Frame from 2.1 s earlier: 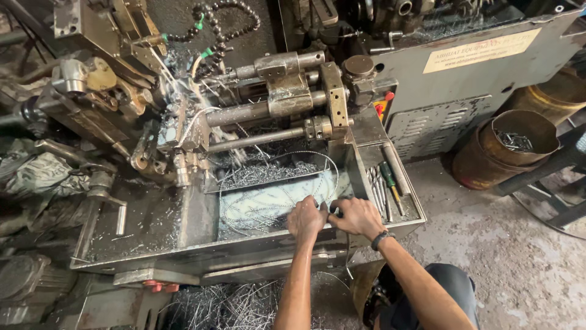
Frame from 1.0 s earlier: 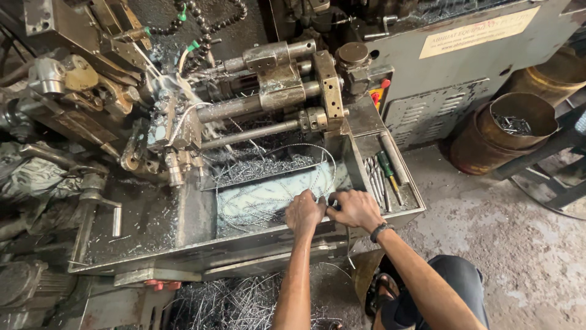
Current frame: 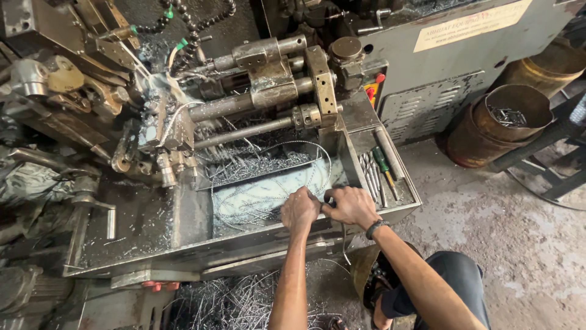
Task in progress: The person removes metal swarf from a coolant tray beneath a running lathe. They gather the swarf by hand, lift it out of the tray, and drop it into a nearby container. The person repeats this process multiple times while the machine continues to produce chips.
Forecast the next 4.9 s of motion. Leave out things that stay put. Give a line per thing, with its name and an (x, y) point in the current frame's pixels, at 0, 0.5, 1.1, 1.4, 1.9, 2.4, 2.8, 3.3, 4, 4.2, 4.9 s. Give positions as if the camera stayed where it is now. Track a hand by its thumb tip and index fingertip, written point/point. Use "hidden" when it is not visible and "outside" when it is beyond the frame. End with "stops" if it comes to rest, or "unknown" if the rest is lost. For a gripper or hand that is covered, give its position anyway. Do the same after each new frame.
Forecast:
left hand: (314, 201)/(310, 198) (313, 199)/(309, 197) (320, 200)/(309, 201) (317, 202)/(309, 197) (319, 199)/(310, 199) (323, 193)/(310, 199) (321, 190)/(308, 197) (323, 195)/(309, 197) (330, 199)/(314, 194) (332, 200)/(315, 193) (321, 191)/(314, 193)
right hand: (322, 206)/(328, 193) (323, 206)/(329, 195) (325, 206)/(332, 195) (324, 207)/(329, 194) (326, 205)/(333, 195) (325, 207)/(335, 196) (324, 206)/(327, 189) (324, 207)/(325, 185) (327, 209)/(325, 171) (326, 208)/(326, 168) (330, 207)/(332, 188)

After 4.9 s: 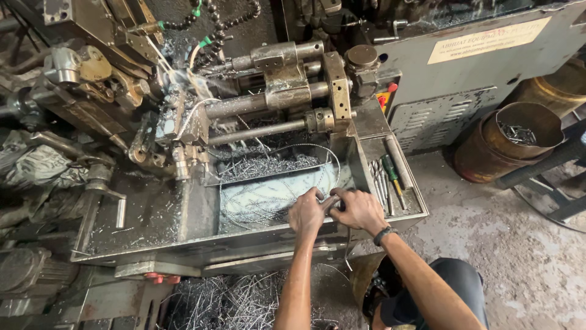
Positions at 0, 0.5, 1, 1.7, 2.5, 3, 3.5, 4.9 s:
left hand: (327, 195)/(320, 197) (331, 187)/(316, 196) (323, 198)/(313, 199) (332, 197)/(316, 197) (338, 201)/(318, 197) stops
right hand: (335, 211)/(338, 193) (333, 210)/(335, 180) (334, 211)/(323, 189) (335, 211)/(330, 189) (334, 210)/(341, 191) (338, 211)/(343, 196) (336, 210)/(341, 190) (335, 209)/(339, 189)

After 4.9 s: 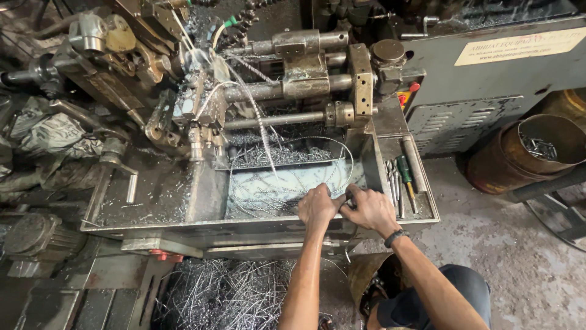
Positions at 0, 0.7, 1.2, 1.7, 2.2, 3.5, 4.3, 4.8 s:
bunch of long curly metal swarf: (290, 182) (290, 182) (290, 182) (290, 182) (290, 182) (291, 187) (290, 194) (295, 191)
left hand: (346, 197)/(327, 195) (347, 199)/(322, 189) (351, 199)/(329, 206) (352, 200)/(323, 194) (351, 197)/(332, 190) (349, 202)/(335, 206) (356, 206)/(348, 204) (345, 203)/(337, 205)
right hand: (343, 206)/(349, 187) (344, 206)/(351, 190) (346, 207)/(353, 193) (345, 207)/(352, 192) (345, 207)/(352, 192) (342, 207)/(355, 199) (343, 206)/(355, 196) (345, 208)/(354, 193)

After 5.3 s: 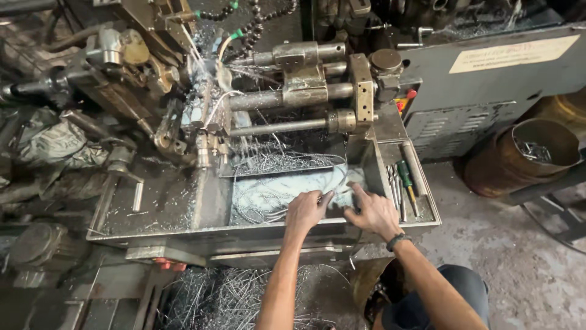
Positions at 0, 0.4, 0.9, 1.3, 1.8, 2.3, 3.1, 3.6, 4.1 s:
bunch of long curly metal swarf: (293, 196) (297, 196) (302, 197) (301, 192) (300, 193) (295, 192) (291, 194) (290, 192) (276, 189)
left hand: (333, 193)/(322, 203) (340, 198)/(330, 203) (334, 194)/(332, 185) (324, 190)/(322, 184) (334, 190)/(325, 193) (322, 181)/(312, 198) (318, 181)/(312, 196) (313, 180)/(305, 196) (296, 188)/(287, 174)
right hand: (347, 211)/(352, 183) (347, 212)/(347, 171) (349, 211)/(345, 174) (351, 213)/(348, 176) (351, 213)/(353, 170) (349, 211)/(354, 172) (350, 212)/(348, 170) (348, 212)/(345, 173) (348, 212)/(345, 178)

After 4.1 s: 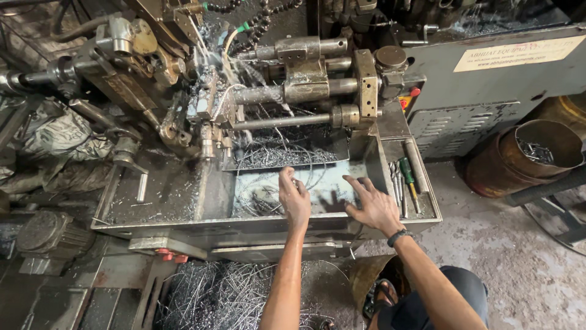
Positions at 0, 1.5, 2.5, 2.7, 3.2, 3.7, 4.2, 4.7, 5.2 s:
bunch of long curly metal swarf: (278, 183) (321, 199) (330, 193) (337, 189) (345, 184) (347, 183) (349, 182) (335, 183) (341, 190)
left hand: (298, 183)/(290, 169) (367, 198)/(355, 164) (366, 195)/(349, 173) (362, 196)/(343, 168) (345, 194)/(339, 179) (341, 195)/(332, 184) (334, 193)/(330, 181) (330, 192)/(325, 185) (345, 194)/(339, 189)
right hand: (349, 208)/(347, 174) (357, 208)/(355, 182) (366, 194)/(361, 177) (371, 181)/(373, 174) (378, 177)/(379, 172) (386, 175)/(390, 170) (386, 174)/(391, 169) (362, 189)/(380, 153) (354, 204)/(363, 168)

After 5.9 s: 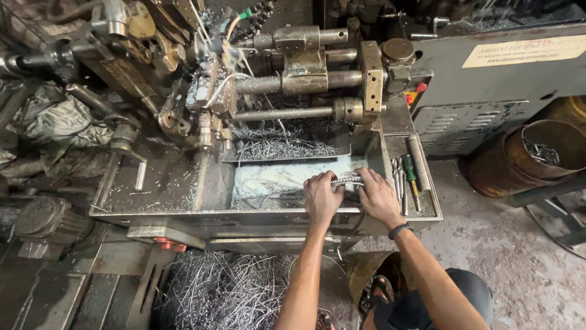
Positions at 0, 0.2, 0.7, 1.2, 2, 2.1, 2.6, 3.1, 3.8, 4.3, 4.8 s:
bunch of long curly metal swarf: (339, 184) (342, 183) (355, 179) (324, 173) (253, 176) (245, 178) (196, 277) (164, 315) hidden hidden hidden
left hand: (341, 186)/(336, 177) (352, 184)/(339, 174) (373, 180)/(364, 165) (335, 163)/(340, 167) (264, 166)/(254, 168) (251, 165)/(246, 166) (162, 274)/(174, 270) (139, 285)/(142, 303) (252, 198)/(250, 201) (266, 196)/(246, 208) (260, 191)/(248, 208)
right hand: (361, 189)/(362, 168) (360, 190)/(363, 168) (365, 188)/(365, 169) (349, 192)/(359, 168) (349, 191)/(357, 183) (349, 191)/(357, 185) (350, 191)/(356, 186) stops

